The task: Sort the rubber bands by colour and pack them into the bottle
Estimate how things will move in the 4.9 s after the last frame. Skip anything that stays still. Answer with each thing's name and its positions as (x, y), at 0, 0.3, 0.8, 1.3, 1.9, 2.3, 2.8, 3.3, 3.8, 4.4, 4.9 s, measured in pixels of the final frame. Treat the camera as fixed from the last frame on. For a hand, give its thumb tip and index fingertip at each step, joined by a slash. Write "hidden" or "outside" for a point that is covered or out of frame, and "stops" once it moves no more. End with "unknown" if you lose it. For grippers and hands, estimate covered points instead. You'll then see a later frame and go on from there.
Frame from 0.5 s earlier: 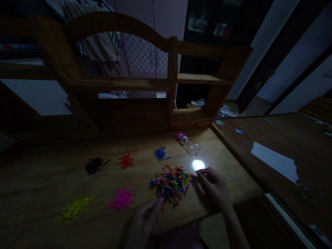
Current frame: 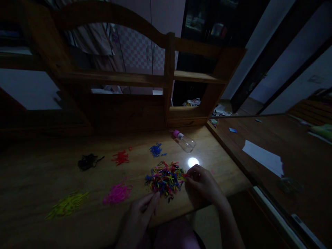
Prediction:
small bunch of red rubber bands: (187, 175) (190, 174) (186, 175) (187, 175) (183, 173) (184, 172) (175, 189) (162, 200) (156, 202) (108, 155) hidden
left hand: (159, 195)/(155, 211) (159, 195)/(154, 212) (159, 196)/(155, 212) (160, 197)/(155, 212) (160, 197)/(156, 212) (160, 196)/(156, 212) (156, 200)/(166, 189) (164, 218)/(181, 192) (158, 216)/(173, 196) (108, 150)/(113, 146) (132, 141)/(135, 147)
right hand: (189, 178)/(189, 177) (191, 174)/(190, 176) (189, 176)/(189, 176) (189, 175)/(190, 176) (184, 177)/(184, 177) (186, 173)/(188, 175) (178, 190)/(178, 192) (173, 203)/(166, 201) (182, 188)/(181, 189) (197, 167)/(195, 170) (201, 168)/(198, 171)

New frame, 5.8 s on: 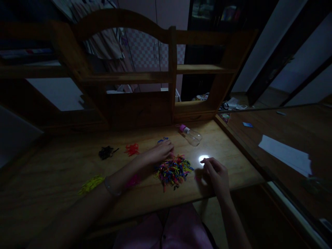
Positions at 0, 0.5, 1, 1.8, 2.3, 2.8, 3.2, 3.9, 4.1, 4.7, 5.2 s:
small bunch of red rubber bands: hidden hidden hidden (182, 156) (179, 161) (178, 163) (178, 163) (165, 159) (137, 146) hidden hidden
left hand: (174, 153)/(172, 154) (180, 158)/(183, 158) (179, 158)/(179, 160) (179, 162)/(179, 163) (179, 163)/(178, 164) (178, 165)/(178, 166) (180, 167)/(178, 166) (163, 160)/(161, 161) (138, 150)/(138, 152) (149, 154)/(150, 153) (158, 178)/(160, 179)
right hand: (206, 160)/(203, 164) (204, 160)/(202, 164) (204, 160)/(201, 164) (204, 160)/(201, 164) (197, 162)/(195, 161) (185, 163)/(186, 163) (186, 162)/(185, 163) (190, 161)/(190, 163) (189, 162)/(189, 163) (191, 162)/(188, 163) (176, 183)/(175, 181)

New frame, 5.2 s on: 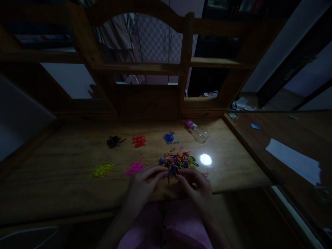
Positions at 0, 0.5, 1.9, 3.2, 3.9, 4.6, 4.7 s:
left hand: (164, 170)/(166, 171) (121, 141)/(120, 140) (172, 167)/(174, 162) (183, 166)/(189, 166) (162, 164)/(160, 164) (165, 174)/(161, 170) (165, 174)/(163, 166)
right hand: (181, 176)/(180, 175) (193, 173)/(190, 169) (188, 164)/(186, 163) (186, 171)/(186, 155) (199, 162)/(194, 156) (196, 159)/(189, 154) (197, 158)/(191, 154)

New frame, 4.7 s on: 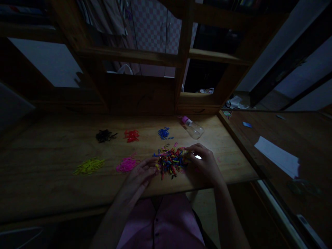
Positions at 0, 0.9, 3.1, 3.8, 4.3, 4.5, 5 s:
small bunch of yellow rubber bands: hidden hidden hidden hidden hidden (189, 160) (199, 168)
left hand: (158, 170)/(156, 162) (154, 161)/(156, 158) unknown
right hand: (191, 154)/(186, 150) (190, 152)/(188, 150) (204, 156)/(202, 154) (189, 160)/(188, 161) (195, 153)/(195, 149) (193, 159)/(191, 158) (206, 168)/(204, 170)

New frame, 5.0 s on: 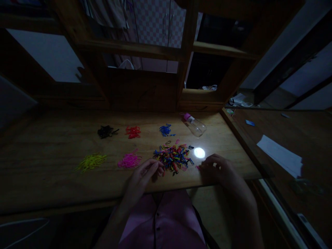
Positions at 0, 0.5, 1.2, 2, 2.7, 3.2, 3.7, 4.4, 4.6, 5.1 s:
small bunch of yellow rubber bands: (201, 165) (202, 160) (171, 177) hidden hidden hidden hidden hidden hidden hidden
yellow rubber band: hidden hidden hidden hidden hidden hidden (158, 159) (159, 159) (159, 159) (112, 152)
left hand: (159, 164)/(163, 167) (157, 164)/(161, 166) (170, 172)/(176, 170) unknown
right hand: (208, 166)/(205, 167) (204, 162)/(204, 164) (181, 177)/(171, 167) (207, 153)/(205, 154) (205, 155)/(203, 155) stops

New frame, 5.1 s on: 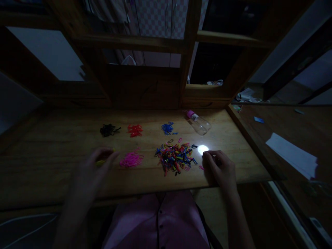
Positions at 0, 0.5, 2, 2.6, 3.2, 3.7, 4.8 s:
right hand: (209, 155)/(206, 155) (209, 155)/(207, 155) (196, 154)/(193, 152) (198, 156)/(196, 157) (191, 155)/(190, 156) (196, 149)/(194, 150) (189, 162)/(183, 157)

